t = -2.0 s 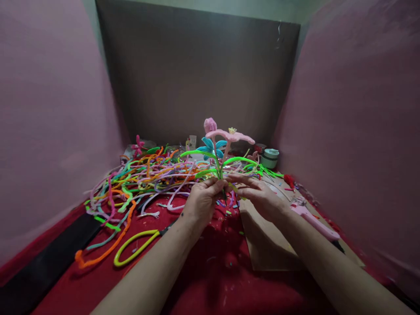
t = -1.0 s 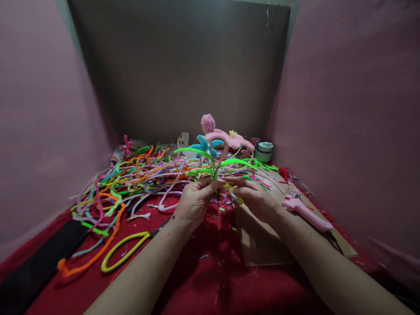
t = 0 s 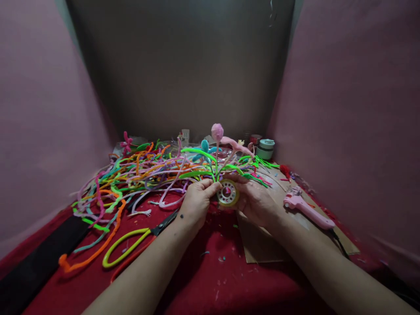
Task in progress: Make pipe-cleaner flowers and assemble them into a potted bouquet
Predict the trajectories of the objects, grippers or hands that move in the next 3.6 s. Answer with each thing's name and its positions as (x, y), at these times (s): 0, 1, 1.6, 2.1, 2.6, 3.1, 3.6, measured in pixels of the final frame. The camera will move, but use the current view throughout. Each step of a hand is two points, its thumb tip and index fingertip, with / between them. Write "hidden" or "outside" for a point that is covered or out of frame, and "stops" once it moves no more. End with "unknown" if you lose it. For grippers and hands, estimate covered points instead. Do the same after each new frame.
pipe-cleaner flower bouquet: (215, 160) (233, 163) (233, 163) (231, 162) (223, 160) (227, 161) (229, 163)
left hand: (225, 183)/(223, 189) (231, 192)/(231, 199) (231, 193)/(231, 199) (229, 190)/(229, 196) (227, 185)/(222, 195) (226, 188)/(222, 199) (226, 190)/(225, 198)
right hand: (233, 185)/(226, 176) (240, 184)/(237, 188) (242, 183)/(243, 191) (238, 183)/(238, 190) (235, 188)/(232, 186) (234, 192)/(229, 193) (233, 195)/(227, 197)

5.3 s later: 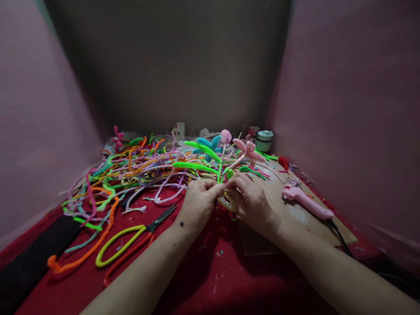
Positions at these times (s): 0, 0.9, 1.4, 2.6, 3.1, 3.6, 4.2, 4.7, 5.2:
pipe-cleaner flower bouquet: (221, 161) (235, 164) (242, 164) (248, 167) (241, 166) (231, 157) (236, 156) stops
yellowish clear tape roll: (228, 200) (231, 206) (230, 210) (230, 207) (229, 206) (222, 195) (230, 198) (231, 202) (228, 195)
right hand: (230, 188)/(228, 194) (233, 185)/(231, 189) (235, 186)/(232, 188) (234, 187)/(233, 188) (233, 185)/(230, 189) (223, 192)/(220, 182) (227, 187)/(217, 184) (228, 188)/(221, 187) (225, 186)/(221, 183)

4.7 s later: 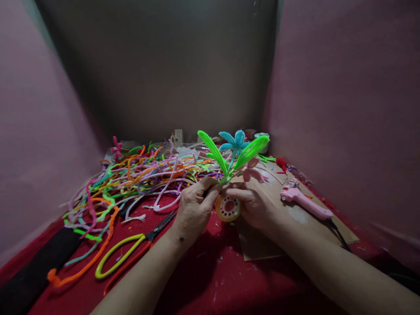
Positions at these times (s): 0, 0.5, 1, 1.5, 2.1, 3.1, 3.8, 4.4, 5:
pipe-cleaner flower bouquet: (232, 162) (232, 162) (240, 167) (241, 168) (245, 167) (240, 169) (237, 167) (233, 164) (231, 159)
yellowish clear tape roll: (228, 207) (224, 200) (227, 200) (225, 201) hidden (223, 209) (228, 206) (232, 203) (240, 203)
left hand: (219, 187)/(221, 193) (220, 187)/(221, 194) (225, 190)/(218, 199) (225, 190)/(219, 201) (223, 195)/(227, 195) (219, 193)/(222, 195) (218, 191)/(220, 197) (228, 189)/(228, 200) (227, 191)/(226, 200)
right hand: (224, 193)/(217, 192) (221, 191)/(217, 188) (224, 193)/(219, 185) (225, 192)/(219, 185) (226, 186)/(222, 180) (222, 193)/(219, 195) (225, 185)/(225, 193) (227, 183)/(224, 195) (228, 187)/(226, 185)

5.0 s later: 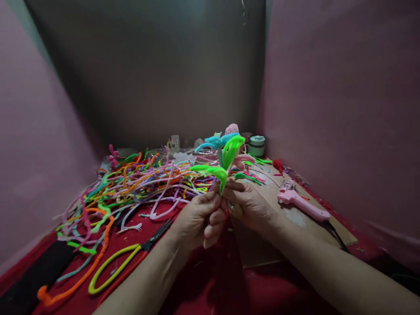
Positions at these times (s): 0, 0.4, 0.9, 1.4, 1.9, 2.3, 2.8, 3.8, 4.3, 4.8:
pipe-cleaner flower bouquet: (225, 164) (223, 164) (223, 163) (226, 163) (218, 170) (217, 175) (213, 177) (226, 167) (229, 166) (224, 162)
left hand: (222, 196)/(222, 206) (222, 200)/(222, 198) (226, 196)/(225, 204) (226, 194)/(226, 210) (209, 190)/(213, 182) (207, 181)/(213, 182) (205, 184)/(203, 190) (228, 193)/(227, 205) (220, 197)/(217, 212) (218, 196)/(216, 212)
right hand: (223, 193)/(222, 191) (222, 190)/(221, 188) (223, 189)/(218, 195) (224, 190)/(222, 203) (216, 197)/(213, 201) (214, 202)/(215, 210) (214, 201)/(215, 210) (225, 194)/(227, 203) (225, 194)/(225, 209) (222, 197)/(220, 203)

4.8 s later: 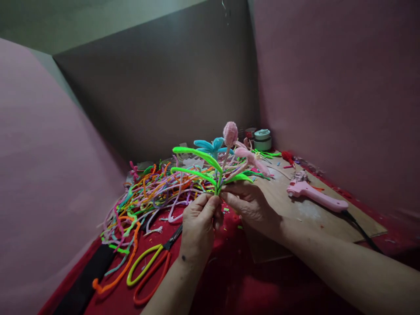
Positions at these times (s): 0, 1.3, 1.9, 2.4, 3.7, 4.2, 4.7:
yellowish clear tape roll: hidden (236, 208) (235, 210) (239, 217) (239, 215) (243, 210) (238, 212)
left hand: (219, 197)/(218, 212) (222, 200)/(224, 215) (227, 202)/(229, 212) (222, 203)/(223, 208) (219, 204)/(220, 221) (221, 206)/(223, 219) (224, 207)/(227, 215)
right hand: (222, 197)/(221, 203) (226, 189)/(231, 204) (223, 193)/(232, 208) (216, 202)/(221, 214) (218, 208)/(212, 205) (222, 203)/(222, 205) (220, 198)/(225, 207)

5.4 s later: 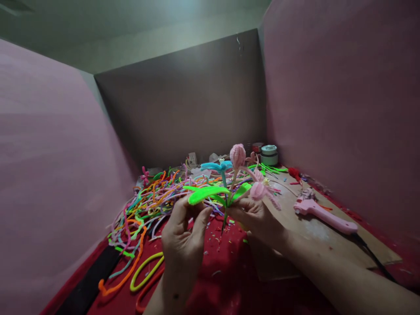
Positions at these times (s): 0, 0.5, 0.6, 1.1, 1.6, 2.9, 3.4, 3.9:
pipe-cleaner flower bouquet: (230, 186) (226, 189) (225, 190) (231, 184) (233, 182) (220, 176) (228, 182) (233, 187)
left hand: (212, 211)/(206, 198) (225, 213)/(236, 197) (224, 210)/(235, 195) (225, 222)/(224, 221) (231, 211)/(233, 229) (224, 200)/(224, 215) (226, 210)/(231, 219) (224, 208)/(227, 207)
right hand: (225, 209)/(227, 220) (225, 215)/(220, 220) (225, 215)/(219, 217) (230, 206)/(226, 211) (228, 208)/(228, 220) (222, 197)/(222, 197) (223, 204)/(226, 215) unknown

